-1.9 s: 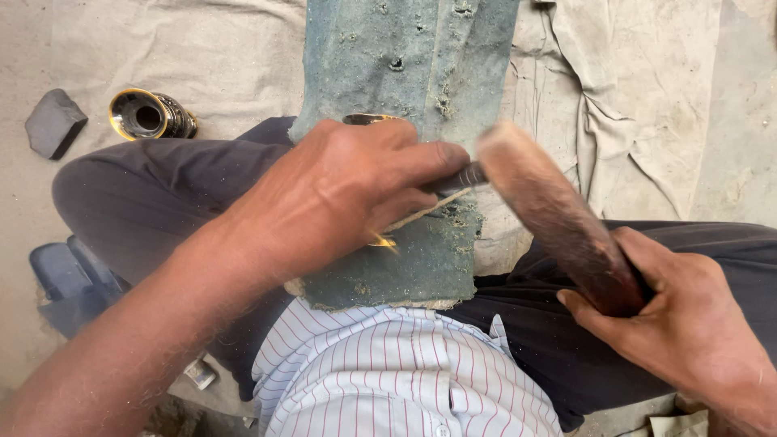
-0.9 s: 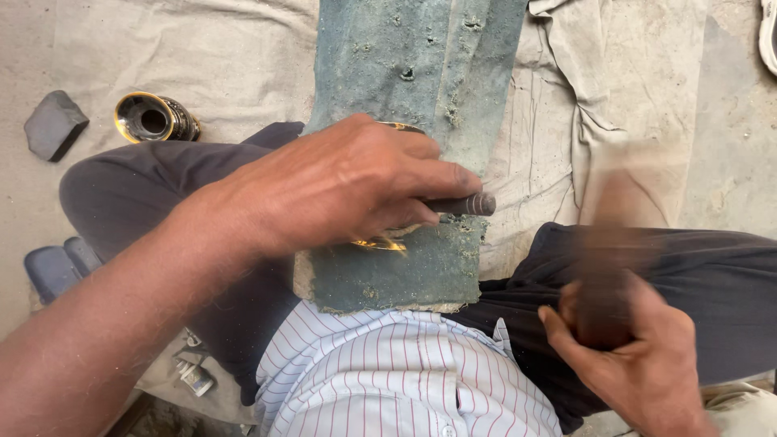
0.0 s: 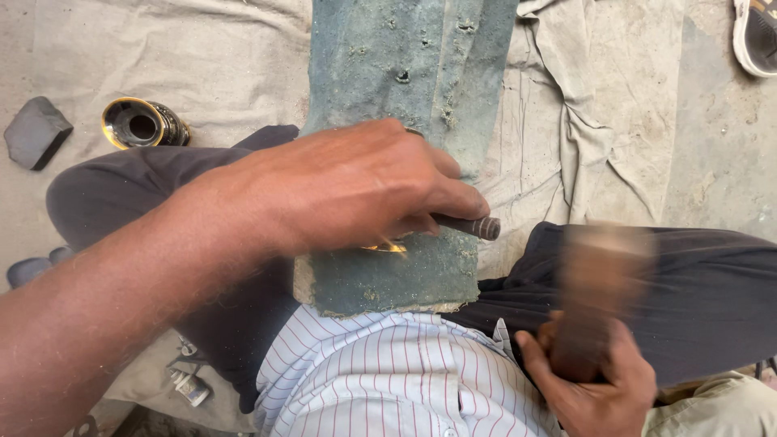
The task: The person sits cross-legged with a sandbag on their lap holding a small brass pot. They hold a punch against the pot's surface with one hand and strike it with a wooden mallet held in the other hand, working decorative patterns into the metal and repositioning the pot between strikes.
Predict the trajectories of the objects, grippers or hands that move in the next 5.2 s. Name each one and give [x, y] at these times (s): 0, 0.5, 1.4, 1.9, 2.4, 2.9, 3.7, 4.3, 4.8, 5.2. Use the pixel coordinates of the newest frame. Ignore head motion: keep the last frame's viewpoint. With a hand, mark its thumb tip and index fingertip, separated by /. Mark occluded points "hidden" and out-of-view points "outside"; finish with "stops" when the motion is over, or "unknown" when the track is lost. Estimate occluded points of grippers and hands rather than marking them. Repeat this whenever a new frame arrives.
wooden mallet stick: [597, 303] [559, 272] [527, 118] [535, 105] [487, 69] [550, 48] [585, 33] [693, 29] [527, 111] [491, 146]
dark metal punch: [465, 225] [477, 189] [341, 169] [355, 162] [353, 148] [353, 143] [358, 143] [351, 147] [358, 163] [320, 160]
engraved brass pot: [386, 242] [386, 242] [386, 242] [386, 242] [386, 242] [386, 242] [386, 242] [386, 242] [386, 242] [394, 194]
left hand: [444, 233]/[498, 216] [454, 197]/[498, 177] [386, 170]/[352, 164] [390, 164]/[359, 146] [388, 160]/[356, 133] [385, 159]/[356, 128] [386, 161]/[353, 122] [389, 164]/[359, 150] [386, 170]/[362, 178] [349, 188]/[338, 167]
right hand: [535, 332]/[566, 313] [514, 326]/[533, 312] [637, 146]/[633, 59] [614, 87]/[597, 15] [633, 94]/[601, 20] [612, 91]/[590, 20] [633, 87]/[608, 21] [624, 124]/[644, 89] [630, 131]/[632, 38] [483, 225]/[475, 176]

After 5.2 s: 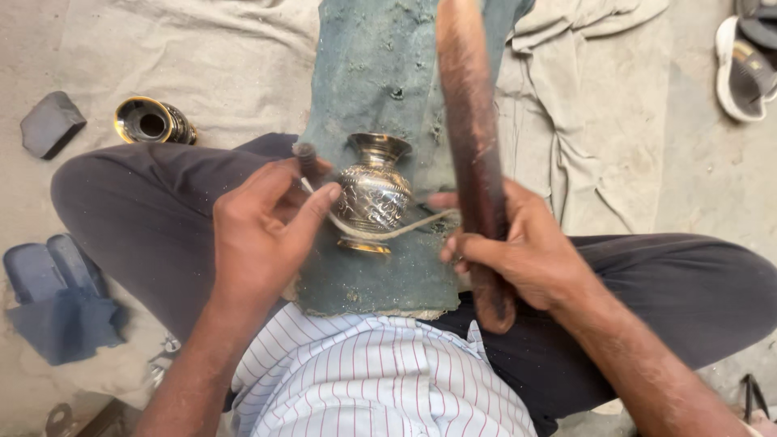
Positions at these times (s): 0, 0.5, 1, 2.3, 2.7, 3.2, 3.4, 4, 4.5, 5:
wooden mallet stick: [475, 164] [492, 210] [645, 236] [657, 283] [604, 293] [666, 315] [569, 297] [596, 309] [561, 321] [682, 390]
dark metal punch: [308, 164] [321, 132] [438, 170] [448, 196] [447, 201] [446, 207] [444, 212] [443, 217] stops
engraved brass pot: [373, 197] [352, 210] stops
left hand: [334, 193]/[325, 172] [345, 178]/[342, 162] [419, 201]/[451, 153] [422, 217]/[467, 181] [419, 223]/[471, 189] [414, 222]/[466, 200] [413, 226]/[462, 204] [412, 229]/[457, 211] stops
right hand: [463, 239]/[458, 191] [469, 285]/[475, 243] [529, 330]/[556, 284] [563, 343]/[593, 321] [555, 338]/[585, 330] [562, 343]/[597, 325] [546, 345]/[579, 334] [528, 343]/[556, 342] [530, 351]/[559, 344] [545, 341]/[576, 333]

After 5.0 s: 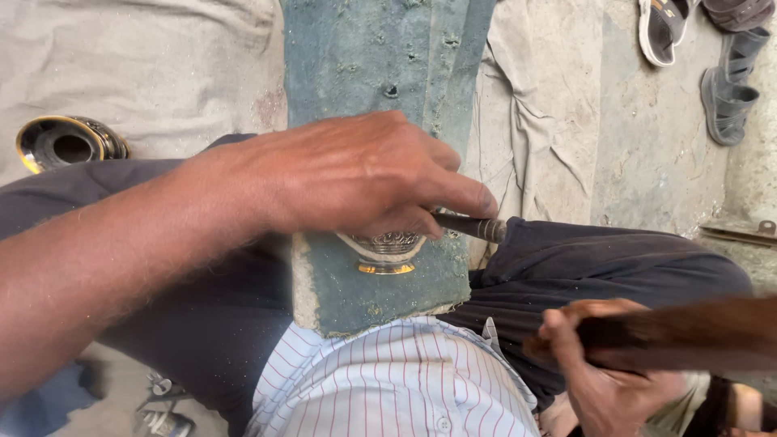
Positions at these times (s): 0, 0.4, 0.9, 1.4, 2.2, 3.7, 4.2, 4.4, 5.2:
wooden mallet stick: [668, 336] [652, 358] [655, 242] [588, 198] [491, 149] [483, 156] [470, 148] [461, 154] [466, 154]
dark metal punch: [469, 226] [467, 226] [457, 179] [451, 194] [355, 204] [301, 231] [210, 178] [261, 181] [245, 210]
engraved brass pot: [386, 245] [386, 245] [386, 245] [386, 245] [381, 208] [395, 256] stops
left hand: [434, 242]/[483, 217] [431, 240]/[475, 218] [430, 211]/[453, 172] [429, 221]/[449, 183] [361, 227]/[352, 192] [327, 266]/[317, 223] [238, 192]/[238, 181] [269, 182]/[284, 191] [267, 203]/[259, 193]
right hand: [550, 310]/[578, 301] [544, 312]/[573, 308] [559, 300]/[587, 270] [584, 243]/[597, 223] [435, 251]/[446, 219] [422, 227]/[437, 201] [420, 222]/[432, 195] [415, 225]/[427, 196] [427, 226]/[432, 192]

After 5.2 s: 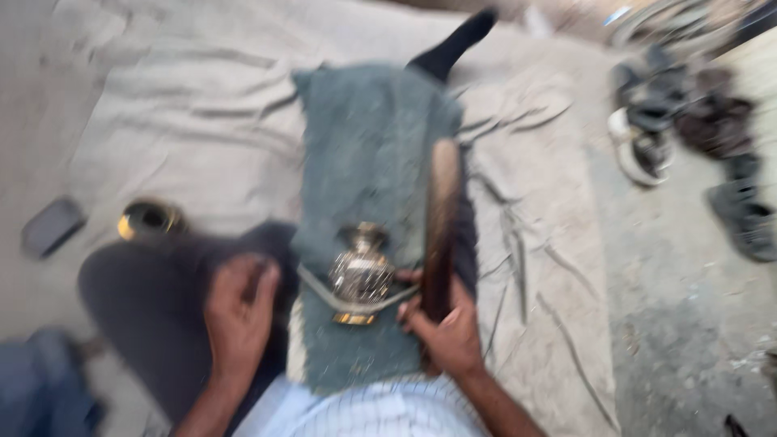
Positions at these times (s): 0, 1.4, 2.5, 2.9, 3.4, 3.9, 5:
wooden mallet stick: [439, 243] [519, 284] [574, 312] [563, 326] [585, 338] [583, 346] [499, 338]
dark metal punch: [255, 274] [418, 258] [432, 285] [434, 289] [436, 294] [433, 297] [432, 302]
left hand: [273, 270]/[269, 264] [409, 285]/[429, 250] [407, 300]/[444, 275] [407, 307]/[446, 283] [406, 308]/[451, 289] stops
right hand: [407, 304]/[412, 274] [480, 349]/[491, 327] [499, 342]/[509, 328] [493, 349]/[502, 333] [496, 351]/[508, 336] stops

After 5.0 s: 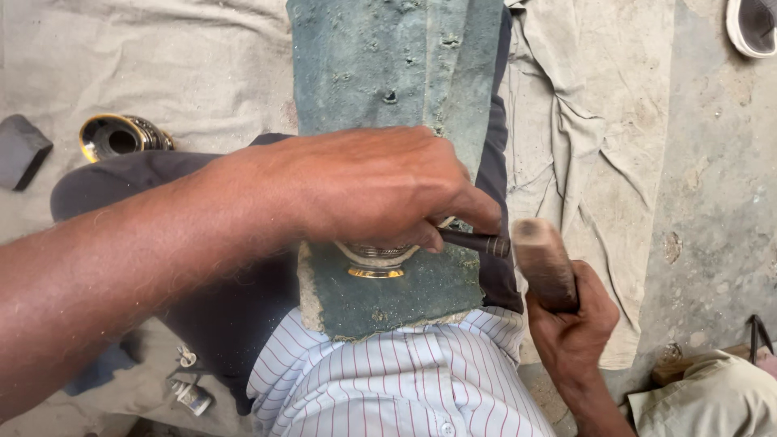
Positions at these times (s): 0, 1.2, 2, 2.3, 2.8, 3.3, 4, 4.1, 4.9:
wooden mallet stick: [545, 267] [612, 227] [618, 255] [630, 262] [647, 291] [634, 279] [638, 296] [535, 255] [597, 248]
dark metal punch: [474, 242] [472, 203] [473, 218] [473, 223] [473, 228] [471, 229] [469, 233] [469, 234] [503, 191]
left hand: [434, 252]/[496, 230] [444, 233]/[485, 192] [439, 238]/[494, 203] [438, 238]/[491, 209] [436, 242]/[494, 217] [437, 240]/[489, 223] [437, 241]/[493, 223] [433, 240]/[488, 223] [460, 207]/[509, 181]
right hand: [535, 280]/[553, 270] [535, 272]/[551, 253] [526, 272]/[541, 260] [526, 275]/[544, 262] [531, 274]/[554, 262] [528, 277]/[550, 263] [528, 274]/[553, 264] [518, 278]/[539, 262] [524, 269]/[541, 255]

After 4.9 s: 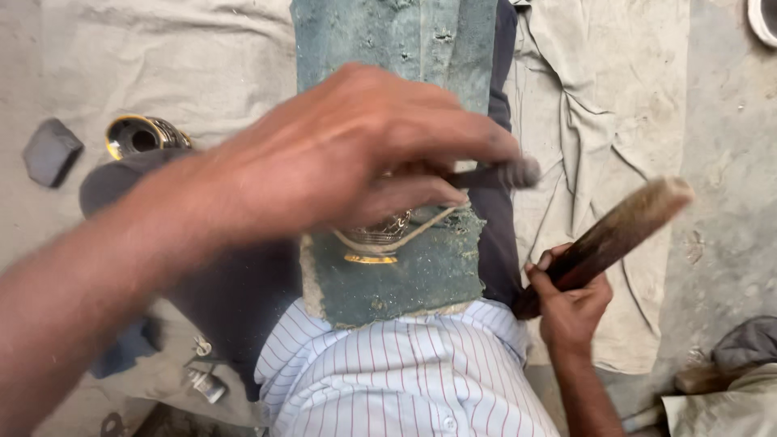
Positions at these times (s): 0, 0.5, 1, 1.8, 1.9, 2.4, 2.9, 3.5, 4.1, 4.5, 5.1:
wooden mallet stick: [607, 243] [644, 239] [538, 222] [600, 189] [545, 218] [637, 194] [652, 251] [682, 158] [605, 258] [559, 247] [662, 185]
dark metal punch: [495, 176] [408, 180] [421, 193] [432, 192] [433, 193] [434, 195] [427, 184] [431, 183] hidden hidden [398, 162]
left hand: [453, 193]/[500, 165] [407, 213]/[404, 169] [411, 217]/[418, 169] [415, 220]/[429, 179] [414, 220]/[429, 180] [412, 221]/[430, 184] [413, 212]/[425, 167] [418, 214]/[429, 167] [219, 203]/[199, 175] [282, 180]/[245, 145] [403, 199]/[410, 143]
right hand: [532, 265]/[549, 250] [557, 273]/[585, 209] [563, 275]/[585, 197] [558, 275]/[589, 209] [556, 278]/[585, 219] [553, 273]/[585, 231] [558, 271]/[590, 229] [554, 248]/[587, 215] [471, 241]/[502, 232] [463, 225]/[495, 220] [534, 244]/[555, 212]

